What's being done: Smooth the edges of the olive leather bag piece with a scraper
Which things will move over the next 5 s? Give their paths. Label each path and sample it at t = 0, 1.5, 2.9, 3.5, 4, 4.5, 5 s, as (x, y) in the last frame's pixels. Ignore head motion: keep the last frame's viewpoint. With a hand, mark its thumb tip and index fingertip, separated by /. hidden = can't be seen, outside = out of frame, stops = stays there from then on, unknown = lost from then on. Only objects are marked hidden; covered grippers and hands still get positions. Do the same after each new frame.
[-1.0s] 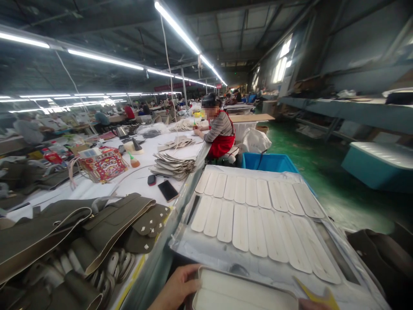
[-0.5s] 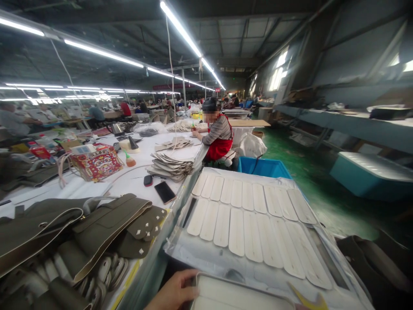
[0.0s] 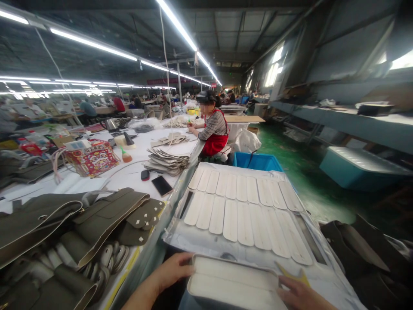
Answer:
olive leather bag piece with cream base panel: (234, 282) (246, 294) (238, 286) (233, 287) (234, 287) (239, 291) (239, 285)
left hand: (195, 267)/(201, 257) (251, 281)/(263, 283) (218, 268)/(233, 268) (209, 264)/(221, 267) (197, 264)/(208, 267) (196, 266)/(201, 271) (210, 268)/(210, 269)

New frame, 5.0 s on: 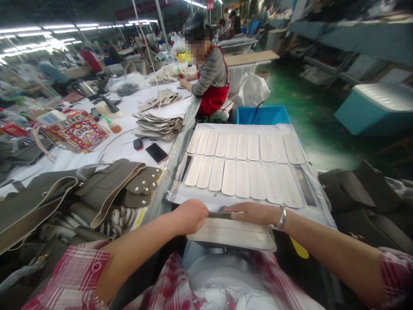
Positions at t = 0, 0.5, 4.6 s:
olive leather bag piece with cream base panel: (231, 232) (226, 232) (218, 226)
left hand: (205, 223)/(205, 223) (244, 252)/(245, 249) (188, 229)/(188, 232)
right hand: (232, 215)/(223, 210) (269, 255)/(266, 254) unknown

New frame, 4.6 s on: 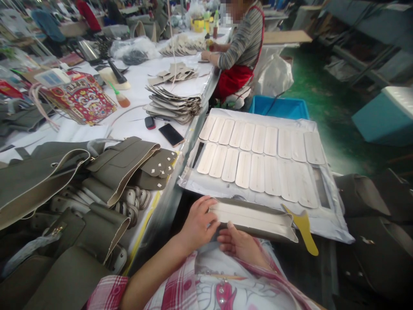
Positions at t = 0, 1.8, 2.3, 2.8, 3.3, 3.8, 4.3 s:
yellow forked plastic scraper: (303, 229) hidden hidden (287, 200) (227, 195) (253, 201) (218, 192)

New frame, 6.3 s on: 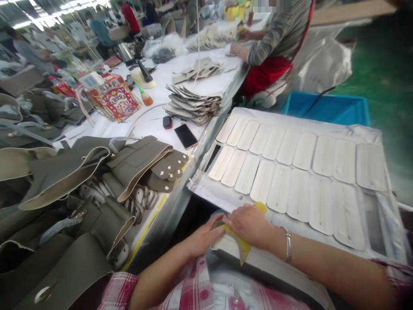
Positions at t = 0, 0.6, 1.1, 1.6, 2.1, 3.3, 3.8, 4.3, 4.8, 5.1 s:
olive leather bag piece with cream base panel: (271, 265) (257, 259) (258, 261) (258, 264) (257, 266) (259, 259) (263, 263) (263, 261) (261, 259) (262, 255)
yellow forked plastic scraper: (247, 231) (366, 296) (334, 282) (337, 280) (338, 295) outside outside outside outside (324, 303)
left hand: (221, 226)/(223, 215) (226, 226)/(232, 224) (328, 262)/(316, 260) unknown
right hand: (225, 220)/(232, 225) (361, 267)/(353, 284) (332, 252)/(329, 269) (319, 249)/(324, 266) (318, 260)/(319, 273) outside outside outside/(330, 309) outside/(319, 289) (330, 299)/(312, 280)

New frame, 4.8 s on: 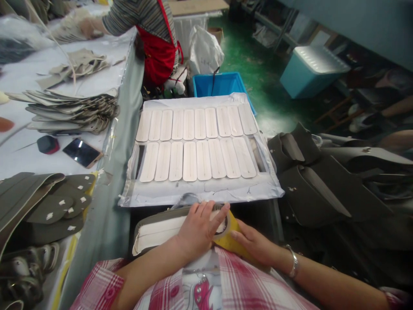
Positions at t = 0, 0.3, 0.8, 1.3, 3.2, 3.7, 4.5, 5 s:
olive leather bag piece with cream base panel: (179, 231) (178, 228) (177, 233) (177, 234) (173, 227) (157, 256) (160, 260) (169, 245)
yellow forked plastic scraper: (232, 239) (227, 230) (278, 224) (246, 206) (235, 216) (184, 246) (122, 294) (120, 280)
left hand: (212, 231)/(227, 205) (214, 228)/(227, 204) (215, 240)/(225, 213) (215, 238)/(219, 211) (217, 240)/(212, 211) (105, 256)/(119, 236) (94, 249)/(131, 226) (116, 227)/(142, 218)
right hand: (231, 231)/(224, 222) (226, 225)/(222, 218) (264, 218)/(263, 210) (236, 200)/(233, 195) (220, 218)/(218, 214) (162, 246)/(178, 238) (111, 294)/(119, 285) (115, 278)/(118, 280)

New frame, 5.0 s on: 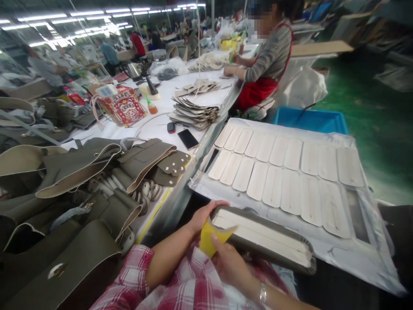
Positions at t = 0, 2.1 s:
left hand: (214, 200)/(228, 204) (211, 221)/(215, 210)

